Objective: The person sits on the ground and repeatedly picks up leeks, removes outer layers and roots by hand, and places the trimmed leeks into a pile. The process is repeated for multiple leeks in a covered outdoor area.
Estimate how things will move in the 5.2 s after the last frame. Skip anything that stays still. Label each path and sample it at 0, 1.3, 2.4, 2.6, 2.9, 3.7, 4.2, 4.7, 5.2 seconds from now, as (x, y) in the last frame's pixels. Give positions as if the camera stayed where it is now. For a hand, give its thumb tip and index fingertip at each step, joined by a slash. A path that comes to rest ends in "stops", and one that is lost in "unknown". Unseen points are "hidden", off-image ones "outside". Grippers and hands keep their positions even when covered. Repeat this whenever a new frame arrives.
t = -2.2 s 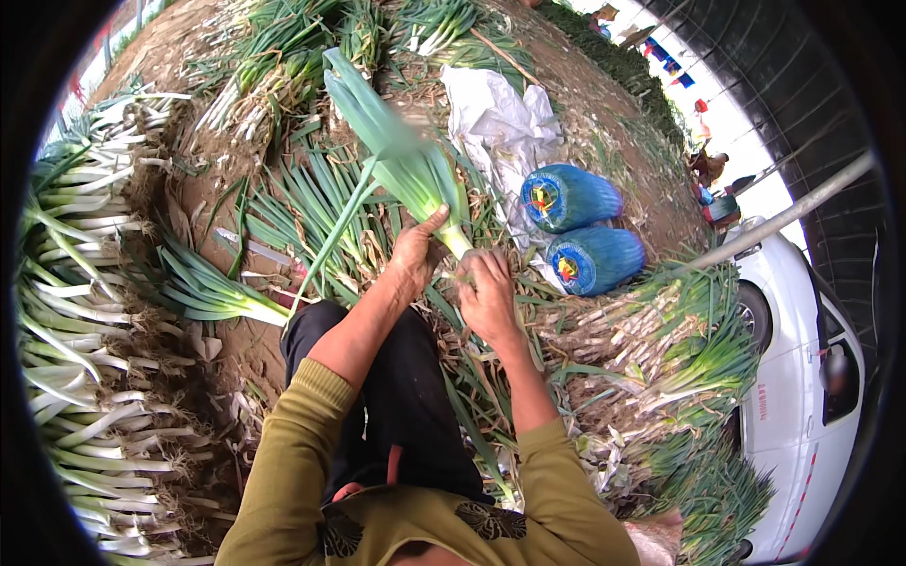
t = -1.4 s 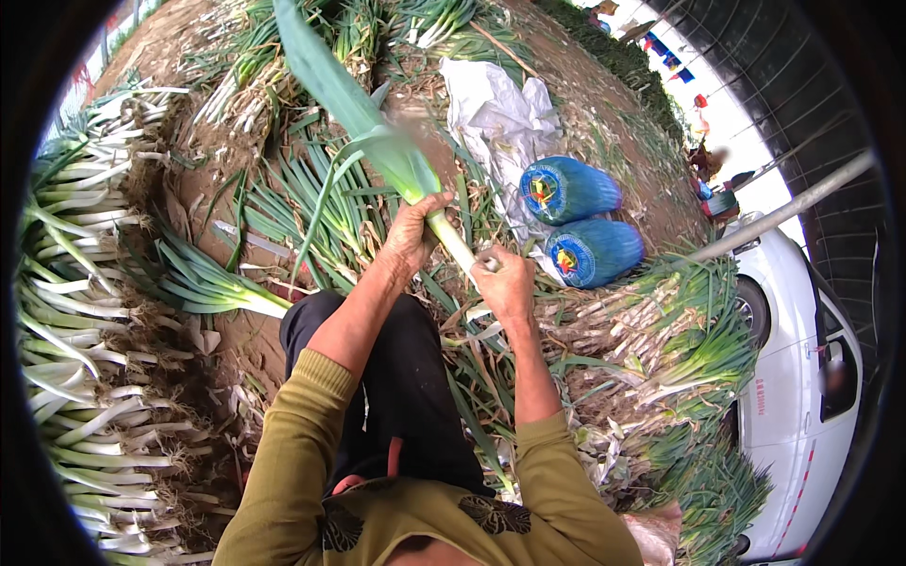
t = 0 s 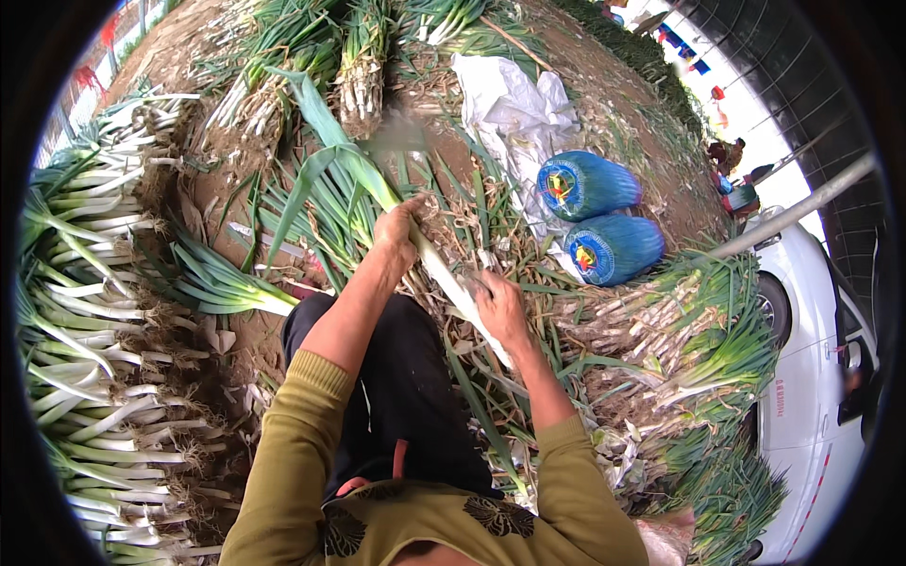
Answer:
leek with one bent leaf: (391, 208) (409, 188) (271, 143) (225, 204) (281, 300) (264, 300) stops
large leek with fanned leaves: hidden hidden hidden hidden hidden (433, 258) (530, 317) (523, 246) (498, 209)
left hand: (421, 192)/(420, 200) (433, 204)/(434, 201) (284, 146)/(293, 146) (253, 189)/(259, 192) (283, 300)/(283, 308) (416, 249)/(427, 242) (595, 461)/(625, 439) (502, 238)/(499, 249) (480, 212)/(484, 213)
right hand: (476, 286)/(478, 282) (533, 309)/(540, 294) (433, 297)/(435, 280) (456, 331)/(460, 333) (463, 352)/(461, 350) (483, 321)/(484, 322) (563, 405)/(560, 399) (560, 380)/(555, 362) (543, 360)/(536, 333)

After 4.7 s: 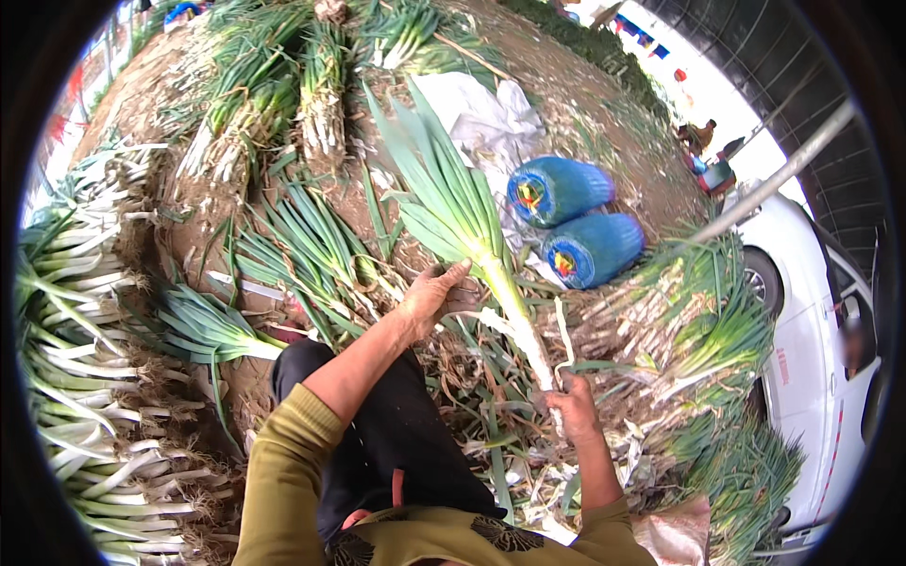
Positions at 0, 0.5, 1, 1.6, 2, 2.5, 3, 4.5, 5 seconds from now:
large leek with fanned leaves: (491, 266) (460, 233) (445, 217) (439, 281) (405, 259) (408, 259) (422, 265) (440, 268) (429, 265)
left hand: (467, 262)/(468, 272) (441, 239)/(446, 239) (392, 203)/(406, 195) (413, 236)/(424, 234) (376, 214)/(389, 205) (408, 235)/(414, 233) (428, 244)/(441, 242) (455, 262)/(460, 262) (450, 263)/(453, 261)
right hand: (546, 395)/(539, 378) (523, 380)/(514, 354) (524, 372)/(517, 354) (465, 295)/(460, 286) (516, 332)/(521, 320) (430, 290)/(438, 276) (454, 301)/(462, 294) (505, 386)/(512, 384) (489, 378)/(496, 381)

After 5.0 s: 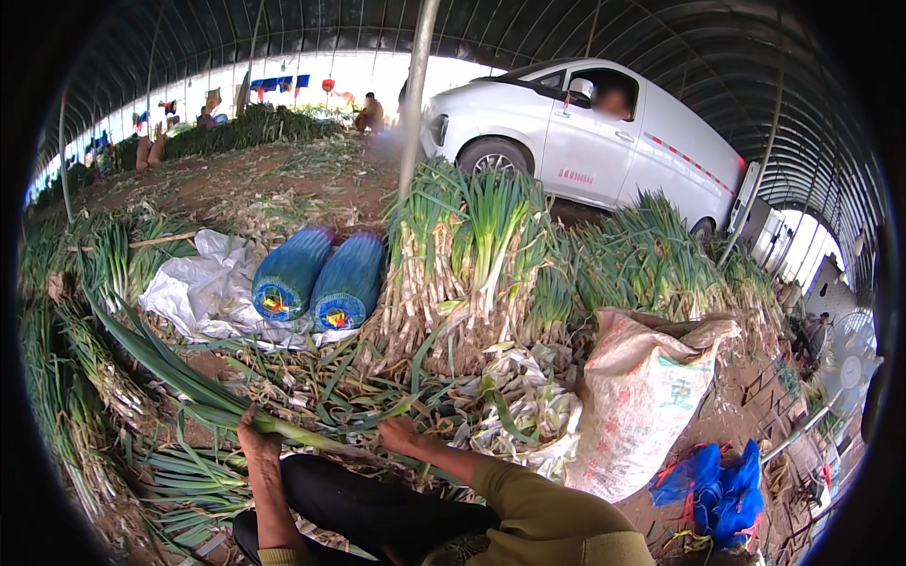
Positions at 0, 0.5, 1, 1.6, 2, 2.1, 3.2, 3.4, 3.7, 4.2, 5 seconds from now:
large leek with fanned leaves: (255, 419) (258, 422) (258, 424) (258, 427) (255, 423) (264, 423) (240, 438) stops
left hand: (254, 406)/(255, 403) (256, 410)/(256, 409) (255, 411)/(254, 412) (255, 414)/(257, 414) (251, 416)/(252, 416) (261, 416)/(261, 416) (230, 424)/(234, 419) (227, 424)/(234, 422) (231, 427)/(241, 421) (224, 430)/(235, 426) (221, 431)/(229, 430)
right hand: (379, 438)/(385, 435) (385, 444)/(391, 441) (379, 437)/(389, 439) (388, 441)/(393, 442) (383, 441)/(390, 447) (391, 441)/(397, 447) (309, 436)/(299, 428) (304, 437)/(293, 425) (307, 436)/(297, 429) (299, 443)/(283, 431) (295, 464)/(282, 456)

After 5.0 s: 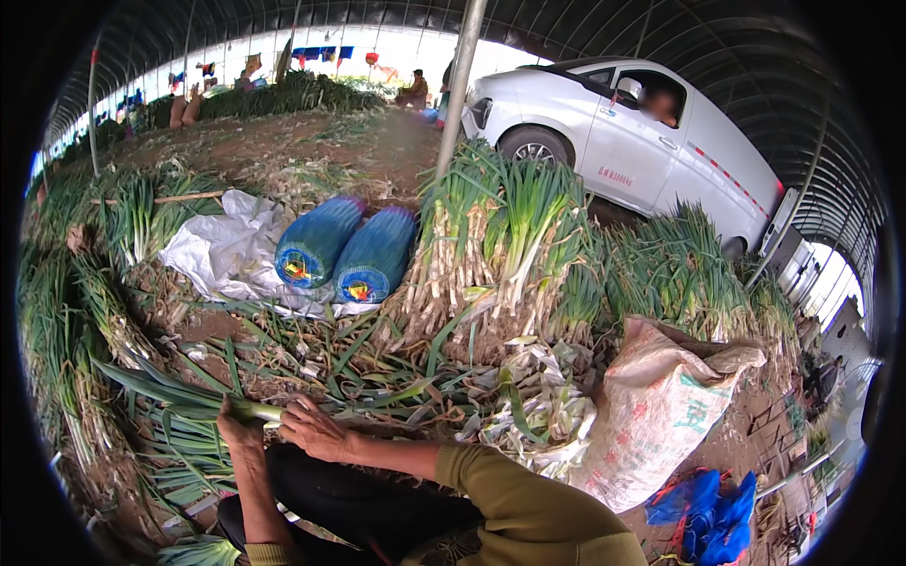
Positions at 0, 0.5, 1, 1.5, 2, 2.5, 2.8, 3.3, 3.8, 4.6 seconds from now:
large leek with fanned leaves: (238, 408) (229, 409) (241, 415) (243, 414) (231, 412) (243, 380) (249, 390) (252, 391) (246, 396) (223, 396)
left hand: (225, 395)/(233, 394) (215, 394)/(222, 393) (225, 398)/(231, 396) (216, 399)/(220, 397) (214, 397)/(220, 396) (254, 376)/(263, 369) (259, 380)/(266, 375) (266, 377)/(269, 376) (250, 381)/(260, 378) (208, 381)/(221, 373)
right hand: (295, 437)/(283, 427) (319, 452)/(309, 446) (443, 437)/(448, 436) (482, 444)/(480, 442) (360, 422)/(341, 394) (338, 395)/(328, 377) (337, 391)/(329, 381) (334, 391)/(327, 386) (323, 387)/(313, 382) (311, 406)/(304, 401)

